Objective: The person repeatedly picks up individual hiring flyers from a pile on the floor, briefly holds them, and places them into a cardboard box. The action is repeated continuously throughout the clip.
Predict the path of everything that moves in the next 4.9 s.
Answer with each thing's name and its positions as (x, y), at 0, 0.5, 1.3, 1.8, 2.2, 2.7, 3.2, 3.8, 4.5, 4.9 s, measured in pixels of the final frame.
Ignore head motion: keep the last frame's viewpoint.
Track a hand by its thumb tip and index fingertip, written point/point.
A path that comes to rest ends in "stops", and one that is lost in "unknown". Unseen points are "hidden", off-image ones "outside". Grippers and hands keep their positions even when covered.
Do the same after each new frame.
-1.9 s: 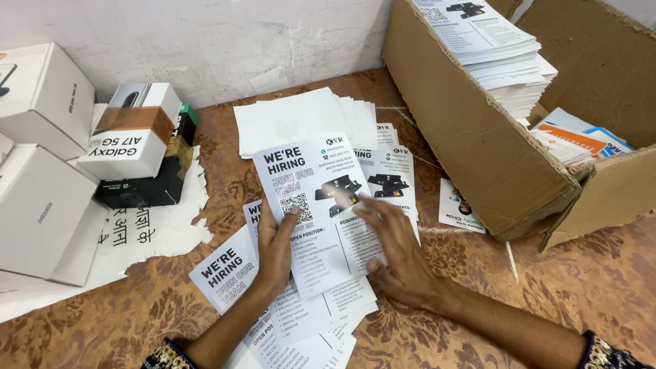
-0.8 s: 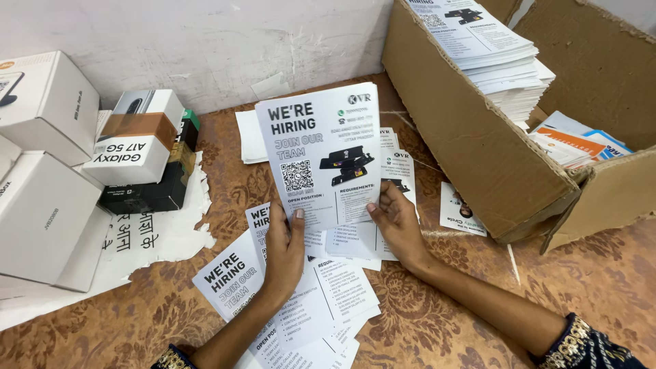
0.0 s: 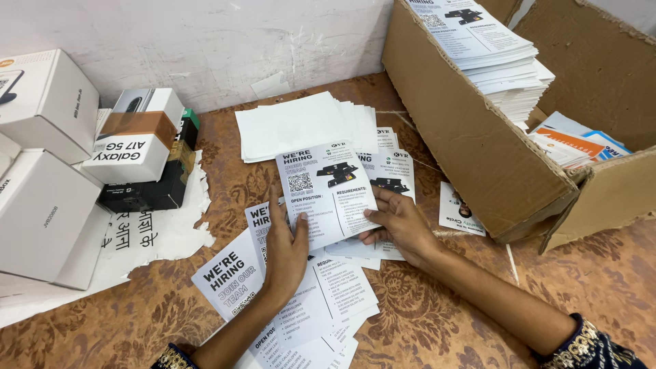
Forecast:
bunch of hiring flyers: (328, 195) (324, 165) outside (467, 22) (471, 18) (459, 21) (466, 27) stops
bunch of hiring flyers: (392, 187) (392, 187) (392, 187) (392, 187) (392, 187) (392, 187) (392, 187) (370, 199) (377, 162) (341, 210)
left hand: (302, 214)/(269, 182) (307, 217)/(288, 186) (318, 218)/(312, 188) (323, 224)/(330, 204) (324, 225)/(331, 207) (321, 225)/(332, 207) (330, 233)/(329, 210) (335, 235)/(331, 199) (304, 210)/(306, 187) (310, 218)/(305, 194)
right hand: (366, 212)/(363, 189) (373, 200)/(372, 178) outside (511, 28)/(514, 2) (536, 15)/outside (490, 36)/(508, 24) (512, 48)/(525, 17) (370, 268)/(370, 217) (411, 206)/(398, 201) (388, 231)/(393, 188)

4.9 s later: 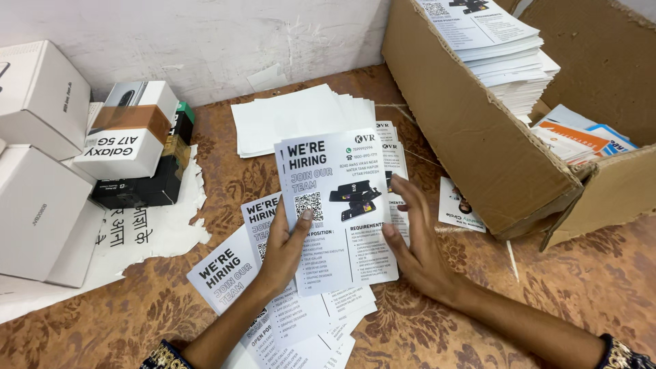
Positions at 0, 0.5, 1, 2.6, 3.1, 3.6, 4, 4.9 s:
bunch of hiring flyers: (338, 210) (331, 204) (356, 165) (473, 20) (479, 26) (474, 21) (478, 34) (485, 25)
left hand: (308, 216)/(303, 191) (303, 212)/(298, 186) (310, 215)/(306, 183) (314, 219)/(331, 206) (315, 221)/(332, 209) (313, 223)/(330, 212) (311, 219)/(326, 207) (353, 246)/(339, 210)
right hand: (387, 230)/(393, 185) (369, 206)/(371, 184) (375, 196)/(377, 180) (520, 23)/(519, 13) (518, 28)/(520, 18) (526, 42)/(512, 32) (523, 36)/(519, 41) unknown

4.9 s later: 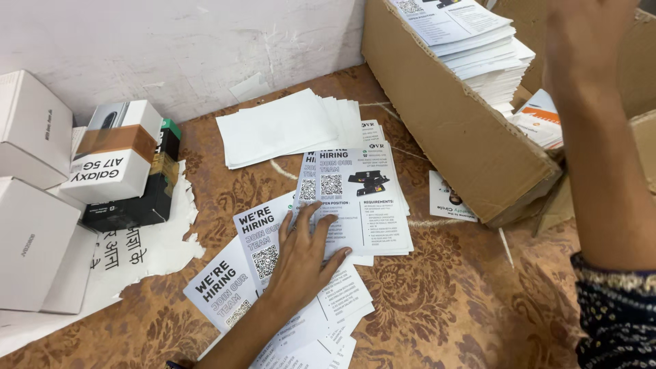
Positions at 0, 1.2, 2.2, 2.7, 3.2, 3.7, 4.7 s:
bunch of hiring flyers: (364, 200) (364, 201) (366, 167) (332, 223) (353, 188) (298, 167) (444, 13)
left hand: (347, 253)/(330, 218) (335, 242)/(315, 196) (316, 230)/(314, 201) (309, 228)/(310, 211) (303, 230)/(309, 225) (288, 222)/(292, 209) (303, 225)/(314, 214)

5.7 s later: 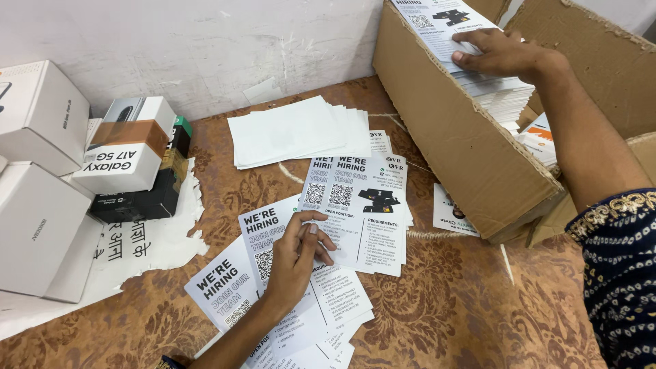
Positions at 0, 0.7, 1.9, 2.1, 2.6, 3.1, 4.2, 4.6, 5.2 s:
bunch of hiring flyers: (446, 29) (460, 33) (460, 33) (460, 33) (460, 33) (460, 33) hidden hidden hidden
bunch of hiring flyers: (367, 213) (367, 213) (354, 186) (391, 185) (355, 197) (343, 204) (420, 69) (462, 30) (456, 33)
left hand: (314, 229)/(327, 221) (321, 240)/(313, 215) (342, 242)/(337, 219) (338, 243)/(342, 225) (319, 234)/(312, 216) (304, 234)/(302, 219) (326, 229)/(336, 219) (333, 230)/(345, 229) (332, 234)/(342, 230)
right hand: (456, 61)/(460, 40) (399, 202)/(405, 194) (377, 237)/(373, 208) (385, 217)/(404, 182) (387, 221)/(393, 196) (373, 233)/(367, 222) (471, 117)/(478, 86) (508, 38)/(513, 22) (511, 30)/(509, 0)

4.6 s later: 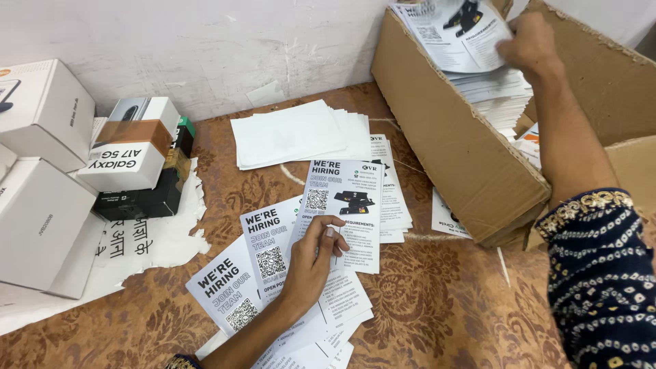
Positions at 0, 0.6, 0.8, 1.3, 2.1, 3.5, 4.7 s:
bunch of hiring flyers: (456, 36) (450, 39) (446, 40) (443, 36) (452, 46) stops
bunch of hiring flyers: (343, 210) (343, 210) (343, 210) (343, 210) (338, 212) (349, 219) (349, 193)
left hand: (331, 230)/(342, 229) (330, 233)/(340, 230) (329, 234)/(339, 231) (305, 224)/(297, 208) (304, 225)/(298, 211) (316, 238)/(314, 220) (319, 230)/(310, 207)
right hand: (500, 45)/(504, 30) (503, 37)/(500, 8) (499, 59)/(488, 49) (475, 57)/(470, 58) (360, 244)/(362, 228) (384, 247)/(384, 219) (383, 230)/(378, 208)

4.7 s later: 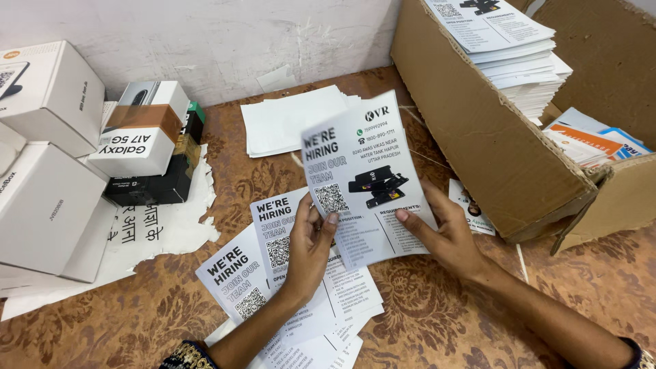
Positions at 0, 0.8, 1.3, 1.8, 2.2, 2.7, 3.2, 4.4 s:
bunch of hiring flyers: (367, 179) (399, 235) (383, 240) outside (488, 21) (483, 24) (491, 33) (491, 33)
bunch of hiring flyers: (314, 261) (314, 261) (314, 261) (314, 261) (314, 261) (314, 261) (314, 261) (307, 246)
left hand: (334, 217)/(325, 193) (339, 241)/(335, 219) (364, 247)/(342, 201) (333, 215)/(340, 206) (333, 213)/(342, 206) (334, 215)/(343, 209) (334, 208)/(343, 202) (307, 257)/(285, 227)
right hand: (401, 219)/(397, 196) (404, 223)/(390, 212) (424, 201)/(426, 170) outside (544, 23)/(543, 17) (520, 27)/(526, 15) (515, 123)/(497, 102) (347, 257)/(360, 211)

